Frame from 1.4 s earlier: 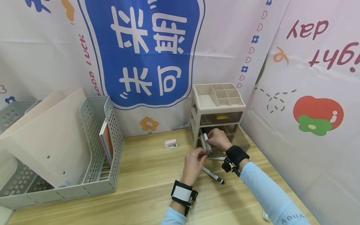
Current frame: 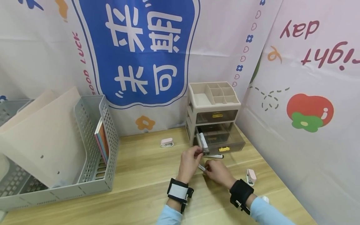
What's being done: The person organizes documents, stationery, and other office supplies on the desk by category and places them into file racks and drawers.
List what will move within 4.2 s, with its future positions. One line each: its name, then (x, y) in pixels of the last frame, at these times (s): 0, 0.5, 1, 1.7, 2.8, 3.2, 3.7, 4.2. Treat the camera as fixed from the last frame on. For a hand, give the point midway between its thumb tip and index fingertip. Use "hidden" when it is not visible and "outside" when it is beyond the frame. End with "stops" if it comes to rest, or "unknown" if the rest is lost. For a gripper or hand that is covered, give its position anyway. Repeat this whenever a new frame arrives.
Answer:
white marker with black cap: (206, 171) (213, 174) (225, 181) (218, 146) (206, 140) stops
right hand: (200, 170) (207, 174) (217, 180) (212, 145) (204, 141) (202, 135) (208, 171) (207, 162)

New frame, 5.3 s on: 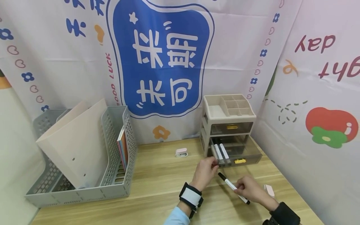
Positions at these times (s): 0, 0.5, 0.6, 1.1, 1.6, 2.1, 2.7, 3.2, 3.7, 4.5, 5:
white marker with black cap: (234, 189) (240, 185) (241, 183) (241, 162) (233, 150) (228, 150) (225, 151) (225, 148) (225, 148) (225, 148) hidden
translucent drawer with gold handle: (236, 152) (236, 152) (236, 152) (236, 152) (236, 152) (236, 152) (236, 152) (236, 152) (236, 152) (231, 145) (228, 140)
left hand: (213, 165) (213, 165) (213, 165) (212, 165) (212, 165) (212, 166) (212, 166) (204, 148) (209, 122) (207, 121) (206, 120)
right hand: (229, 191) (235, 189) (235, 186) (234, 162) (227, 150) (224, 151) (224, 153) (236, 159) (237, 161) (231, 149) (226, 139)

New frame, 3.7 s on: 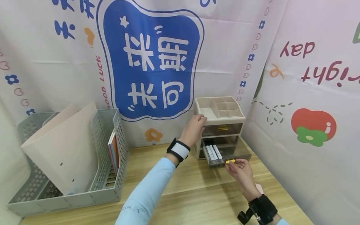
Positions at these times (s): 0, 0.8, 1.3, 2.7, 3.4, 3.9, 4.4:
translucent drawer with gold handle: (227, 153) (223, 146) (219, 141) stops
translucent drawer with gold handle: hidden hidden (214, 153) (217, 153) (222, 164) stops
left hand: (201, 123) (198, 123) (198, 122) (198, 122) (199, 122) (198, 122) (194, 141)
right hand: (228, 161) (222, 150) (217, 140) (215, 152) (224, 170) (232, 173) (252, 180)

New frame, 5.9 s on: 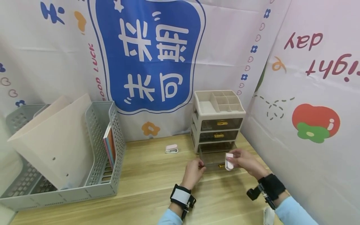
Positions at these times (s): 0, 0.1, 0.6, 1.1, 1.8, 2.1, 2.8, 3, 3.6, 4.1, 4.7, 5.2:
pink mini stapler: (229, 161) (223, 158) (208, 155) (205, 160) stops
white mini stapler: (269, 216) (269, 216) (269, 216) (269, 216) (269, 216) (269, 216) (269, 216) (269, 217) (273, 216) (262, 208) (228, 166) (220, 156)
right hand: (222, 157) (216, 154) (201, 152) (199, 158) (235, 158) (256, 183) (260, 209) (261, 211) (261, 207) (252, 203) (222, 163) (216, 152)

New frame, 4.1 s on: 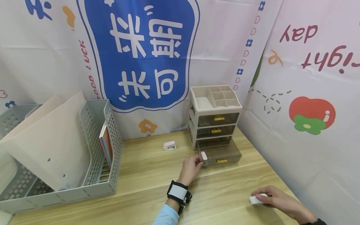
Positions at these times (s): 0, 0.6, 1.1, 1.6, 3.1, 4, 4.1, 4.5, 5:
white mini stapler: (258, 199) (225, 160) (217, 151) (215, 148) (209, 156) stops
left hand: (197, 162) (197, 163) (197, 163) (197, 163) (197, 163) (181, 165) (178, 163) (169, 162) (166, 161)
right hand: (249, 196) (219, 157) (213, 147) (209, 144) (202, 153) (184, 142) (178, 141) (165, 142) (162, 146)

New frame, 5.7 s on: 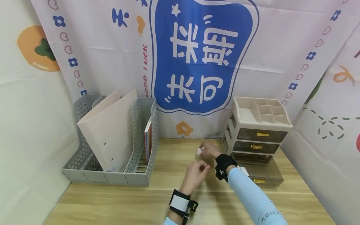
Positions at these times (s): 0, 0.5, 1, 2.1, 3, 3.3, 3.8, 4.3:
translucent drawer with gold handle: (258, 173) (258, 173) (258, 173) (258, 173) (258, 173) (260, 171) (259, 169) (255, 161)
pink mini stapler: (201, 151) (224, 152) (252, 159) (258, 171) (273, 167) stops
left hand: (204, 168) (214, 173) (229, 175) (232, 176) (240, 125) stops
right hand: (195, 151) (216, 148) (240, 152) (243, 166) (260, 180) (257, 177) (256, 173) (249, 161)

